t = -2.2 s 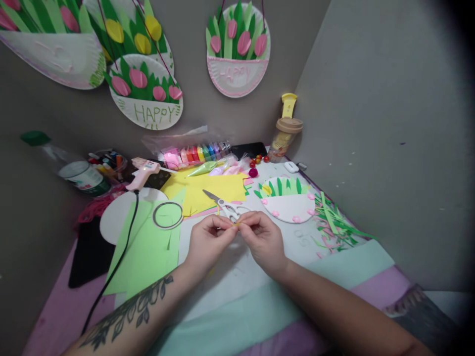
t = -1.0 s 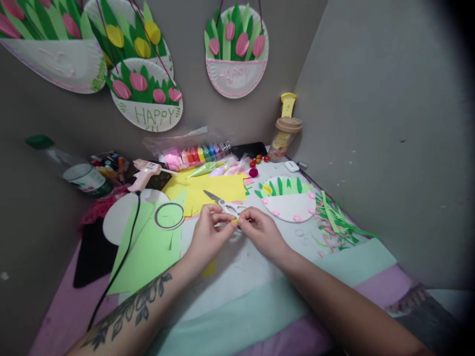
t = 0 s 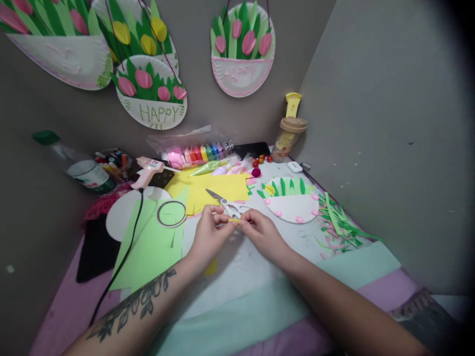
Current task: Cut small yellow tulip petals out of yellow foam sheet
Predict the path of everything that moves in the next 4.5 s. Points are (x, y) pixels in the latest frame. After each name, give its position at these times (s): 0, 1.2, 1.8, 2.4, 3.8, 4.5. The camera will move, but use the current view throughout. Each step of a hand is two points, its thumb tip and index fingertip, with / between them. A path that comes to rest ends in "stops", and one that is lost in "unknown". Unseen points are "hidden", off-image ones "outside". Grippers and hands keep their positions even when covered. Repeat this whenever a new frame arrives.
white-handled scissors: (227, 204) (227, 204) (233, 211) (248, 230) (257, 226) (260, 223)
narrow yellow foam petal: (235, 221) (221, 210) (223, 209) (216, 250) (225, 239) (240, 245)
left hand: (236, 222)/(222, 213) (221, 207)/(220, 212) (225, 205)/(218, 210) (206, 250)/(211, 244) (228, 242)/(224, 245) (238, 255)/(234, 250)
right hand: (241, 222)/(245, 227) (243, 218)/(241, 220) (238, 219)/(240, 217) (247, 233)/(240, 228) (242, 243)/(241, 231) (245, 242)/(245, 227)

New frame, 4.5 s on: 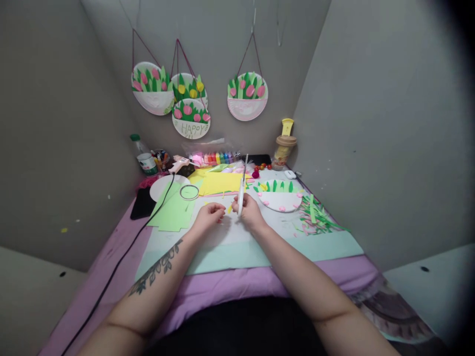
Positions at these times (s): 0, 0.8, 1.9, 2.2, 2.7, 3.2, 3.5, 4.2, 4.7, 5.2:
white-handled scissors: (242, 191) (242, 192) (215, 215) stops
narrow yellow foam petal: (230, 209) (227, 205) (203, 202) stops
left hand: (227, 211)/(225, 210) (228, 208)/(224, 203) (202, 196)/(201, 201) stops
right hand: (233, 206)/(235, 199) (230, 206)/(234, 200) (210, 230)/(215, 230) stops

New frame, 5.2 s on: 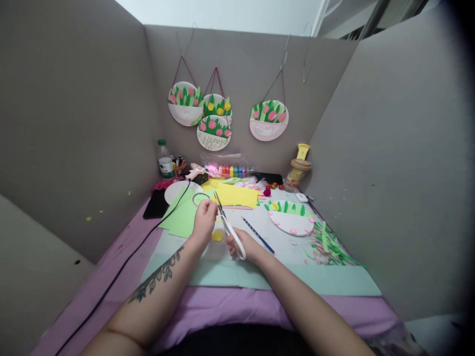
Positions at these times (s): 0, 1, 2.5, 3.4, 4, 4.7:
white-handled scissors: (227, 224) (228, 224) (239, 213) stops
narrow yellow foam petal: (217, 211) (217, 211) (237, 217) (241, 220) (237, 230) (234, 232)
left hand: (216, 204)/(214, 210) (217, 204)/(214, 210) (236, 215)/(229, 216) (239, 224)/(237, 228) (216, 238)/(218, 231) (218, 228)/(219, 229)
right hand: (223, 239)/(226, 242) (224, 238)/(228, 242) (247, 215)/(244, 211) (240, 221)/(242, 224) (237, 227)/(238, 229) (237, 228)/(237, 231)

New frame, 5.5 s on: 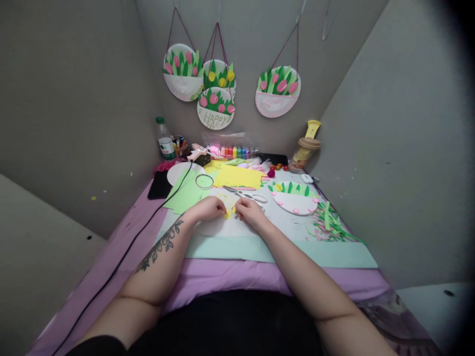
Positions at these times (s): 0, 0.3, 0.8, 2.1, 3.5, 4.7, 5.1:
white-handled scissors: (242, 193) (242, 193) (245, 194) (232, 202) stops
wider yellow foam petal: (228, 214) (228, 212) (224, 197) (219, 186) (219, 185) (213, 183) (211, 183)
left hand: (223, 214)/(226, 215) (226, 215)/(228, 211) (227, 190)/(224, 190) (222, 184)/(219, 189) (221, 183)/(219, 185) (214, 178)/(206, 179) (210, 176)/(200, 176)
right hand: (237, 206)/(237, 209) (238, 214)/(238, 217) (254, 202)/(253, 197) (229, 219)/(231, 216) (229, 216)/(234, 217) (230, 219)/(235, 220) (230, 221)/(235, 221)

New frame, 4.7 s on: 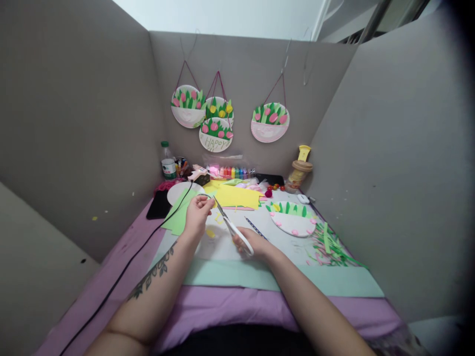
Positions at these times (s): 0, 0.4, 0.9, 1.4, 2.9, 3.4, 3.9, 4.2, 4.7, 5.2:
white-handled scissors: (231, 224) (229, 225) (230, 224) (230, 223) (248, 208) (246, 212) stops
narrow yellow foam petal: (235, 240) (235, 240) (235, 240) (235, 240) (235, 240) (235, 240) (236, 240) (236, 235) (236, 227) (233, 238)
wider yellow foam petal: (214, 205) (212, 205) (215, 204) (216, 204) (218, 210) (228, 222) (231, 232) (231, 234) (233, 236) (232, 239)
left hand: (214, 199)/(206, 200) (210, 197)/(201, 196) (215, 201)/(204, 197) (216, 202)/(206, 197) (218, 210)/(214, 201) (225, 224)/(228, 220) (229, 233)/(230, 229) (231, 230)/(233, 230) (235, 231)/(234, 235) (225, 234)/(229, 237)
right hand: (230, 241)/(235, 242) (230, 244)/(235, 243) (230, 241)/(234, 241) (230, 240)/(235, 241) (250, 218)/(255, 213) (243, 232)/(238, 228) (241, 236)/(239, 239) (244, 233)/(240, 234) (239, 228)/(239, 227) (235, 234)/(235, 239)

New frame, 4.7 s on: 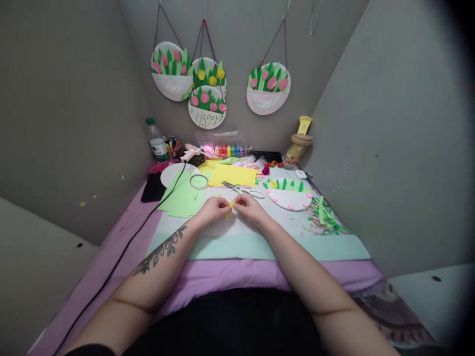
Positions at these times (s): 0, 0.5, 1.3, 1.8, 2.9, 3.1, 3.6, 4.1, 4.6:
narrow yellow foam petal: (232, 205) (229, 215) stops
left hand: (231, 209)/(230, 213) (221, 213)/(225, 215) (224, 211)/(223, 215) (221, 212)/(222, 215) (219, 208)/(219, 210) (221, 209)/(221, 210) (220, 207)/(221, 211) (221, 211)/(222, 214) (221, 197)/(219, 197)
right hand: (234, 205)/(234, 205) (231, 212)/(231, 216) (226, 211)/(226, 215) (235, 213)/(227, 215) (235, 219)/(230, 225) (235, 219)/(229, 225) (235, 217)/(230, 222) (236, 220)/(230, 224) (250, 198)/(250, 194)

